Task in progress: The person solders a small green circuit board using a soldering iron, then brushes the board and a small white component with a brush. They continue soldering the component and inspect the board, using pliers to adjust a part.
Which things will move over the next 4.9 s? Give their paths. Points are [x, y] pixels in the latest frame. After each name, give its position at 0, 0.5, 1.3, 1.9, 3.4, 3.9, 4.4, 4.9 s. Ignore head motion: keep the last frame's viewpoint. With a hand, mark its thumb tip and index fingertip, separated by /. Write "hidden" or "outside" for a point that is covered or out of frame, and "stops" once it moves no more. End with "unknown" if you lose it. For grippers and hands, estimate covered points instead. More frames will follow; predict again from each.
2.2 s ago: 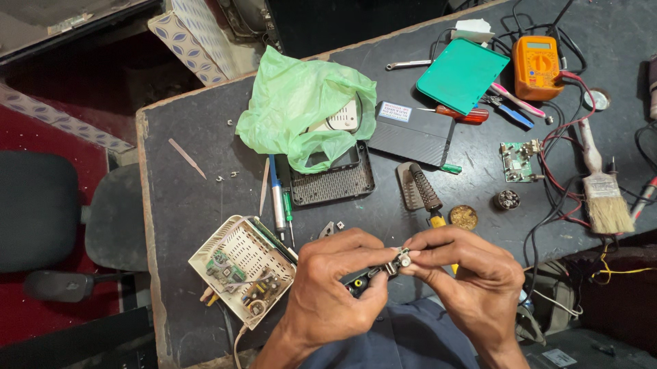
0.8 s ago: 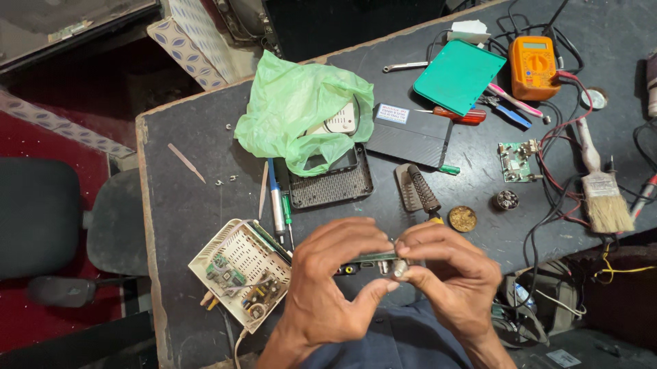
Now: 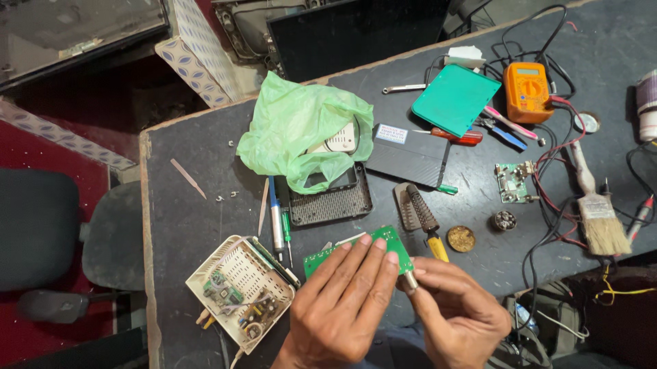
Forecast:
green circuit board with metal connector: [361, 257] [359, 256] [363, 274] [362, 250] [371, 256] [375, 256] [360, 260] [361, 259]
left hand: [383, 282]/[388, 251] [381, 274]/[384, 247] [386, 272]/[376, 252] [370, 246]/[354, 231] [376, 257]/[368, 242] [378, 261]/[374, 243] [371, 258]/[363, 244] [372, 256]/[362, 241]
right hand: [413, 285]/[421, 273] [403, 287]/[412, 270] [387, 267]/[385, 243] [379, 251]/[382, 236] [385, 260]/[384, 237] [391, 261]/[391, 241] [386, 250]/[383, 238] [384, 255]/[383, 238]

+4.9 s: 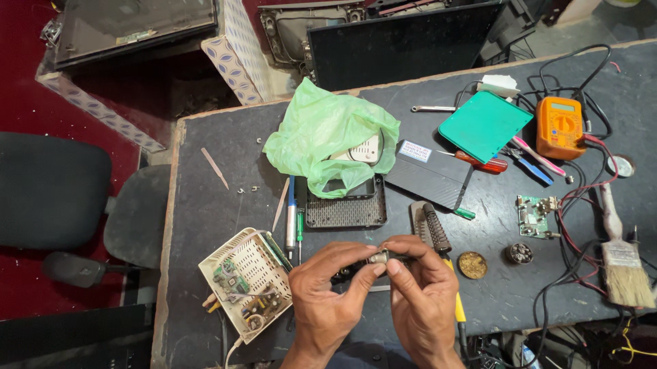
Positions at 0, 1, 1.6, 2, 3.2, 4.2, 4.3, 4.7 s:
green circuit board with metal connector: [370, 265] [373, 268] [376, 274] [374, 276] [384, 276] [390, 289] [390, 279] [400, 268]
left hand: [380, 264]/[373, 248] [385, 265]/[379, 249] [378, 271]/[373, 258] [374, 273]/[370, 263] [373, 258]/[375, 251] [366, 253]/[373, 242] [367, 253]/[370, 240] [372, 264]/[373, 241]
right hand: [392, 266]/[393, 249] [395, 263]/[397, 258] [393, 274]/[392, 260] [387, 276]/[388, 264] [384, 265]/[389, 258] [385, 266]/[388, 248] [387, 265]/[394, 249] [387, 271]/[386, 253]

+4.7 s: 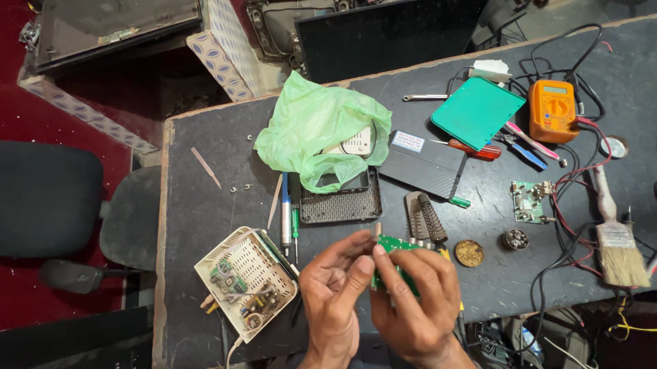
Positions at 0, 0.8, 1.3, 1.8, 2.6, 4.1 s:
green circuit board with metal connector: [395, 262] [387, 272] [383, 267] [380, 269] [371, 261] [373, 277]
left hand: [367, 260]/[368, 236] [368, 252]/[372, 233] [379, 255]/[377, 232] [378, 257]/[377, 235] [375, 263]/[380, 245] [375, 280]/[384, 258]
right hand: [383, 266]/[380, 248] [397, 258]/[397, 230] [395, 262]/[395, 237] [393, 262]/[393, 238] [390, 269]/[392, 241] [379, 276]/[395, 263]

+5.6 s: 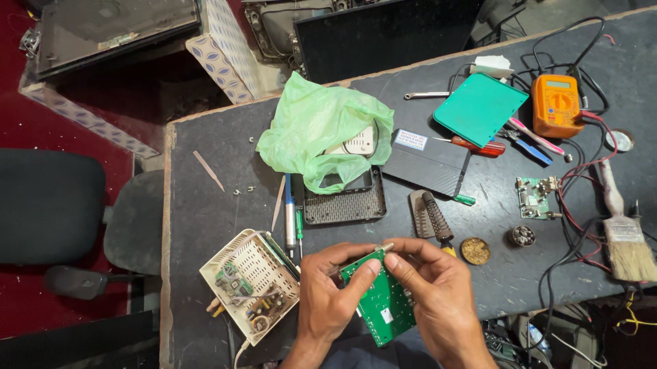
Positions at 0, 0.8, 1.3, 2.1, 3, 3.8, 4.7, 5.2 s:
green circuit board with metal connector: [380, 296] [375, 297] [374, 308] [376, 297] [283, 271] [273, 292] [284, 286] [301, 279]
pliers with black and blue handles: hidden hidden hidden hidden [323, 281] [338, 279] [380, 285] [411, 282]
left hand: [375, 265]/[380, 250] [379, 270]/[379, 254] [376, 272]/[379, 260] [377, 280]/[380, 261] [281, 252]/[278, 236] [301, 287]/[292, 270] [309, 283]/[301, 265] [326, 279]/[320, 258]
right hand: [392, 261]/[388, 248] [393, 255]/[388, 249] [393, 257]/[385, 253] [393, 265]/[390, 255] [346, 297]/[341, 269] [335, 288]/[342, 250] [369, 307]/[368, 264] [423, 286]/[405, 246]

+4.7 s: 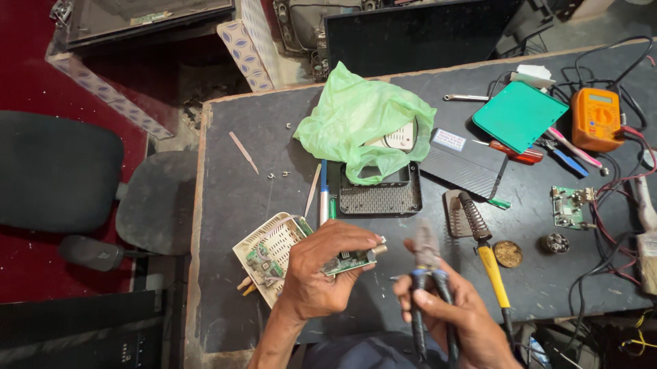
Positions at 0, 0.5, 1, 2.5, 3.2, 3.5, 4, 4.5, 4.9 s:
green circuit board with metal connector: [350, 262] [370, 257] [379, 260] [388, 263] [385, 251] [385, 244] [384, 244] [378, 241] [379, 239]
pliers with black and blue handles: [428, 275] [473, 271] [478, 240] [476, 247] [473, 239] [483, 227] [477, 229] [472, 227] [473, 225]
left hand: [373, 263]/[371, 243] [392, 259]/[394, 237] [401, 264]/[405, 241] [404, 262]/[412, 246] [403, 257]/[407, 238] [405, 249]/[401, 231] [405, 247]/[399, 229] [406, 247]/[398, 227] [404, 247]/[392, 224]
right hand: [418, 294]/[411, 254] [480, 277]/[467, 236] [511, 264]/[456, 216] [499, 246]/[443, 223] [491, 245]/[440, 215] [514, 253]/[455, 203] [499, 253]/[441, 198] [497, 251]/[435, 198] [493, 247]/[433, 195]

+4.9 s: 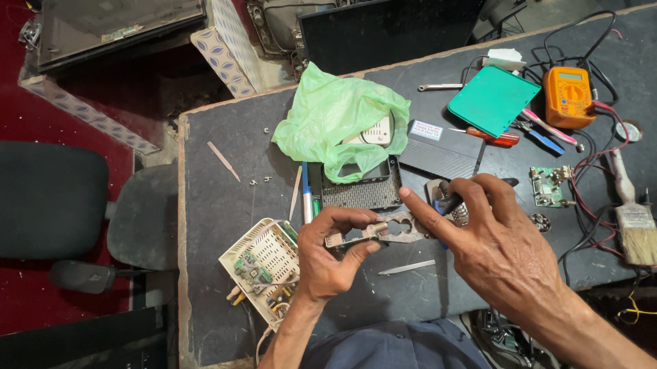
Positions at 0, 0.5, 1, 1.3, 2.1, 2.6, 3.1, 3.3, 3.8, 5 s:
green circuit board with metal connector: [353, 238] [355, 238] [358, 237] [359, 235] [363, 243] [361, 248] [365, 256] [364, 258] [369, 266] [413, 272]
pliers with black and blue handles: [433, 217] [432, 214] [431, 209] [429, 207] [430, 210] [438, 229] [420, 230] [415, 231] [389, 234] [389, 234]
left hand: [378, 243]/[365, 221] [383, 244]/[376, 217] [383, 239]/[377, 215] [387, 240]/[379, 214] [385, 242]/[380, 215] [369, 229]/[368, 210] [357, 225]/[364, 207] [355, 225]/[362, 207] [356, 231]/[369, 216] [421, 249]/[426, 241]
right hand: [466, 235]/[401, 189] [469, 232]/[398, 186] [465, 225]/[399, 184] [463, 226]/[395, 186] [460, 234]/[394, 190] [458, 255]/[431, 197] [386, 259]/[380, 222] [372, 255]/[374, 219] [356, 253]/[361, 236] [492, 272]/[498, 247]

